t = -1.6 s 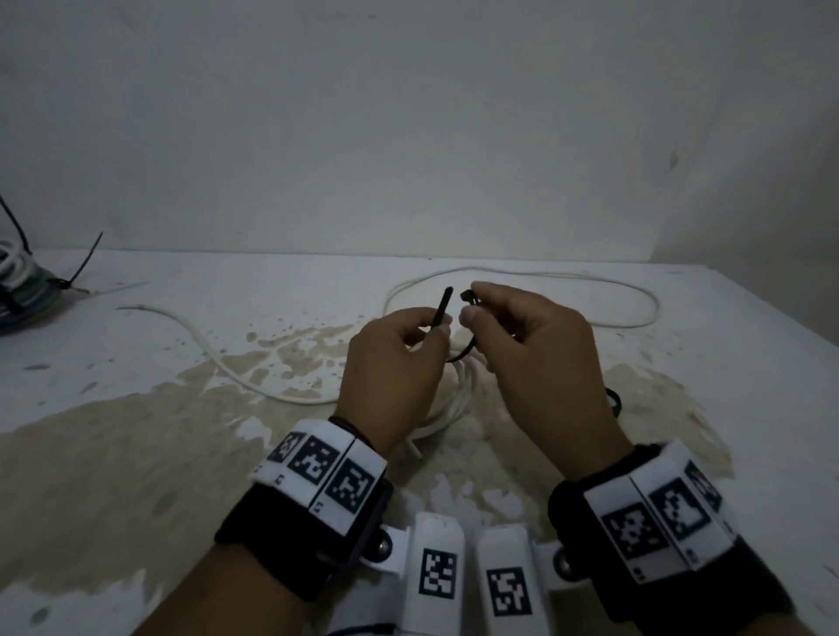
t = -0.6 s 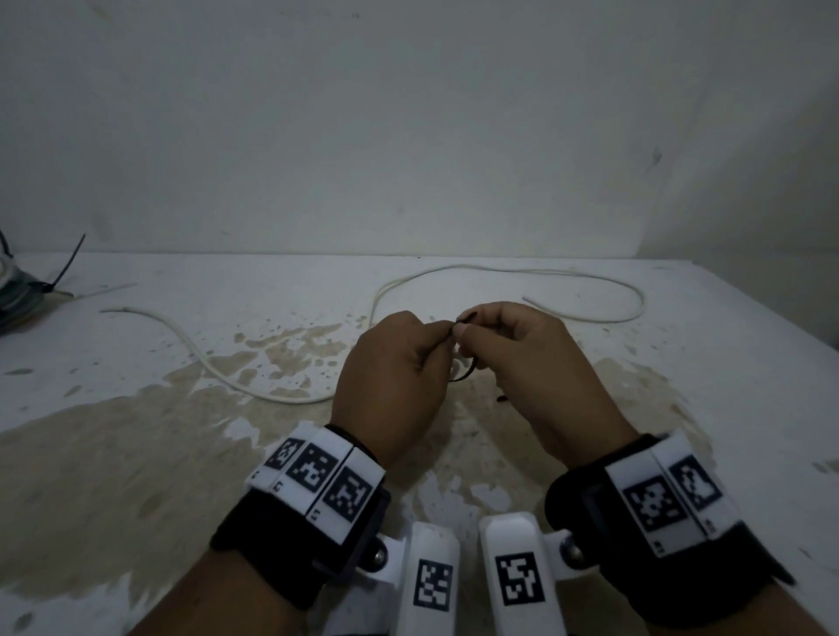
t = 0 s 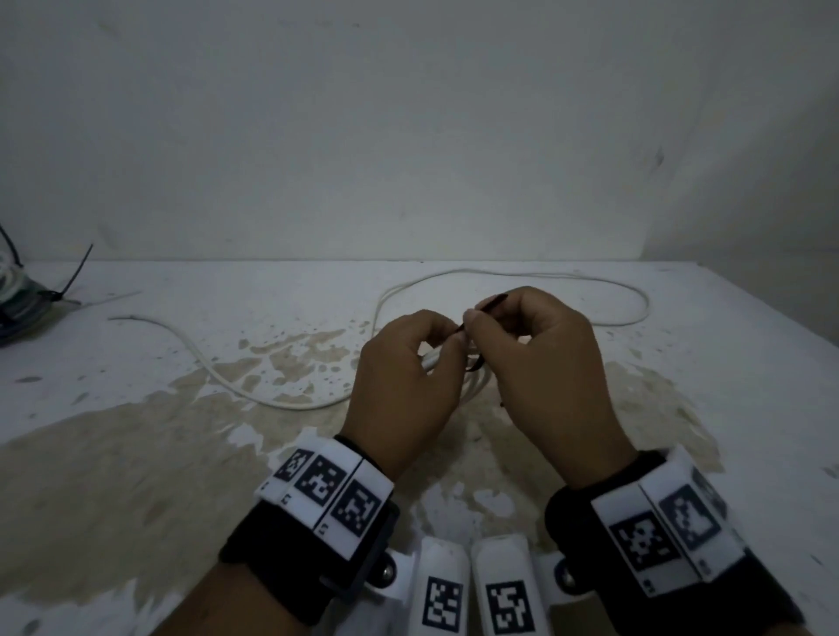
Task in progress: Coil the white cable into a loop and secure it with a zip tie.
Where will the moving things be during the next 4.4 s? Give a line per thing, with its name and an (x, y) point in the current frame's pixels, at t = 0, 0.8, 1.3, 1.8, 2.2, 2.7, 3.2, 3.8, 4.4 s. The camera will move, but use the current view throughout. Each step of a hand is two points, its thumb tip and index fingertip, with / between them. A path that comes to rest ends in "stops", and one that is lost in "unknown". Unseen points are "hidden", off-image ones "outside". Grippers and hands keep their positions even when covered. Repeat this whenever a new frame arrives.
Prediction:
coiled white cable: (472, 380) (471, 402) (479, 403) (483, 417) (467, 408) (477, 426) (260, 380) outside outside
black zip tie: (475, 334) (480, 327) (480, 321) (490, 316) (474, 333) (502, 305) (386, 273) outside outside
left hand: (461, 330)/(468, 341) (449, 319)/(472, 318) (479, 334)/(483, 333) (463, 354)/(476, 347) (456, 326)/(466, 316) (487, 346)/(490, 350) (267, 315)/(302, 340) outside outside
right hand: (469, 314)/(469, 327) (472, 307)/(476, 322) (491, 301)/(488, 306) (476, 327)/(466, 331) (473, 324)/(459, 322) (488, 315)/(486, 333) (362, 288)/(351, 297) outside outside

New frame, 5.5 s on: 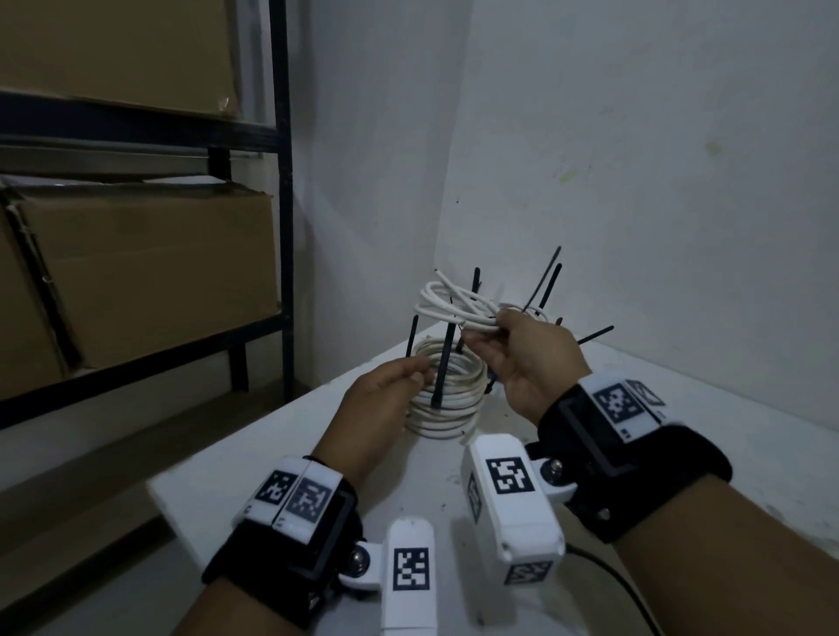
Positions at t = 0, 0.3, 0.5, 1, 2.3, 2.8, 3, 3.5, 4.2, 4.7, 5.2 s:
coiled white cable: (461, 304) (450, 330) (449, 330) (449, 316) (446, 351) (438, 347) stops
black zip tie: (537, 288) (515, 300) (519, 304) (526, 298) (504, 336) (516, 335) stops
left hand: (416, 374)/(436, 358) (415, 373)/(437, 354) (425, 376)/(442, 348) (430, 396)/(446, 393) (409, 372)/(419, 351) (612, 346)/(646, 349) outside outside outside outside outside
right hand: (492, 316)/(484, 319) (483, 332)/(476, 347) (485, 329)/(474, 347) (497, 316)/(485, 326) (478, 366)/(485, 378) outside outside outside outside outside outside

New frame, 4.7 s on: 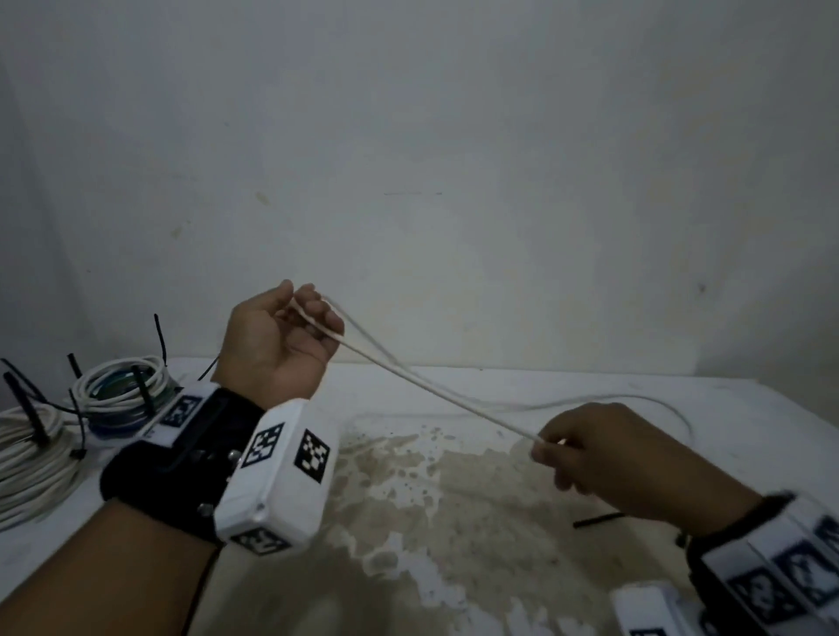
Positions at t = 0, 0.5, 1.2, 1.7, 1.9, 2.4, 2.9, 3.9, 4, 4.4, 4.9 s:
long white cable: (393, 363) (438, 462) (431, 403) (452, 422) (461, 419) (437, 426) (432, 421) (484, 315) (480, 315) (489, 307) (483, 359)
left hand: (296, 285)/(311, 286) (375, 329)/(391, 327) (429, 384)/(428, 374) (446, 404)/(441, 409) (446, 410)/(444, 413) (422, 384)/(415, 390) (408, 341)/(381, 337) (323, 306)/(316, 319) (315, 303)/(316, 308) (327, 359)/(351, 344) (360, 417)/(356, 425)
right hand: (524, 442)/(541, 473) (500, 345)/(486, 324) (478, 389)/(467, 387) (436, 409)/(425, 409) (454, 390)/(443, 390) (437, 426)/(419, 433) (451, 384)/(436, 403) (535, 277)/(526, 289) (533, 283)/(525, 293) (555, 273)/(552, 265) (500, 302)/(495, 305)

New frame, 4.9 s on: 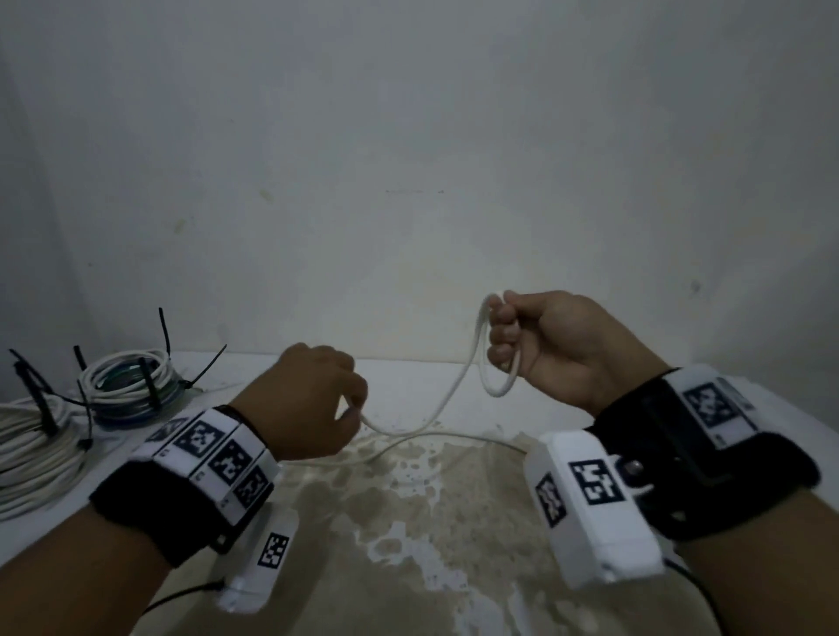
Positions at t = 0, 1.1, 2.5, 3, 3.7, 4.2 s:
long white cable: (485, 354) (408, 395) (438, 389) (432, 396) (200, 326) (245, 339)
left hand: (366, 408)/(362, 416) (397, 334)/(406, 351) (396, 316)/(413, 313) (419, 308)/(418, 351) (134, 271)/(124, 301) (218, 293)/(222, 318)
right hand: (504, 298)/(499, 301) (430, 330)/(411, 347) (442, 323)/(427, 354) (444, 306)/(440, 318) (408, 353)/(427, 381) (311, 214)/(329, 244)

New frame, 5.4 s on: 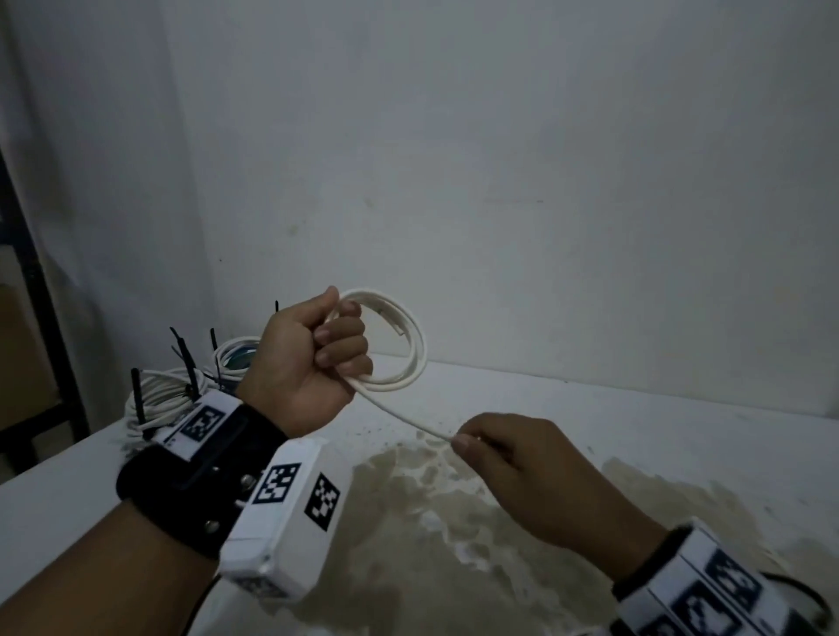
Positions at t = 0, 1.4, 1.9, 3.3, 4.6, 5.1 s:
long white cable: (380, 341) (465, 457) (486, 446) (614, 522) (560, 509) (522, 482)
black zip tie: (794, 587) (794, 587) (794, 587) (794, 587) (739, 570) (581, 434)
left hand: (341, 289)/(345, 309) (447, 363)/(469, 434) (469, 384)/(505, 420) (580, 419)/(606, 455) (517, 452)/(538, 459) (479, 433)/(495, 443)
right hand: (450, 432)/(469, 471) (484, 376)/(454, 360) (489, 379)/(464, 377) (640, 456)/(619, 443) (755, 560)/(781, 575) (591, 446)/(576, 445)

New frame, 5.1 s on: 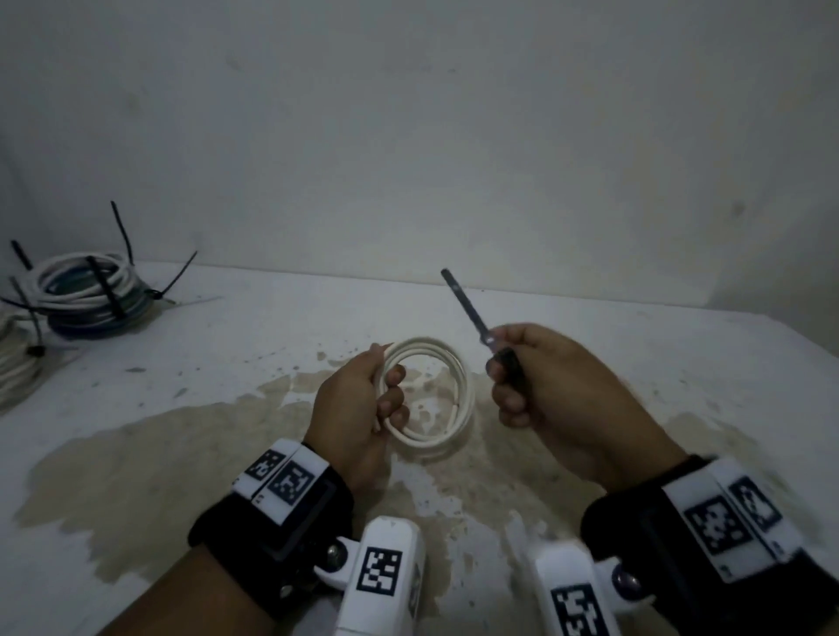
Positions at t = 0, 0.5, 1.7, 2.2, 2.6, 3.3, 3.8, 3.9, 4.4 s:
long white cable: (426, 393) (429, 399) (445, 447) (454, 457) (460, 459) (462, 461) (467, 463) (463, 462) (476, 459)
black zip tie: (485, 334) (465, 411) (443, 383) (469, 387) (479, 385) (478, 387) (481, 390) (478, 393) (484, 389)
left hand: (378, 345)/(396, 355) (392, 351)/(418, 336) (431, 362)/(447, 358) (455, 369)/(473, 380) (461, 374)/(488, 387) (465, 380)/(490, 378) (467, 379)/(499, 381) (463, 381)/(491, 374) (475, 380)/(489, 390)
right hand: (498, 348)/(481, 347) (469, 409)/(450, 417) (455, 390)/(439, 402) (481, 379)/(472, 350) (493, 365)/(476, 348) (487, 367)/(479, 342) (485, 370)/(478, 357) (480, 373)/(470, 352) (485, 371)/(487, 371)

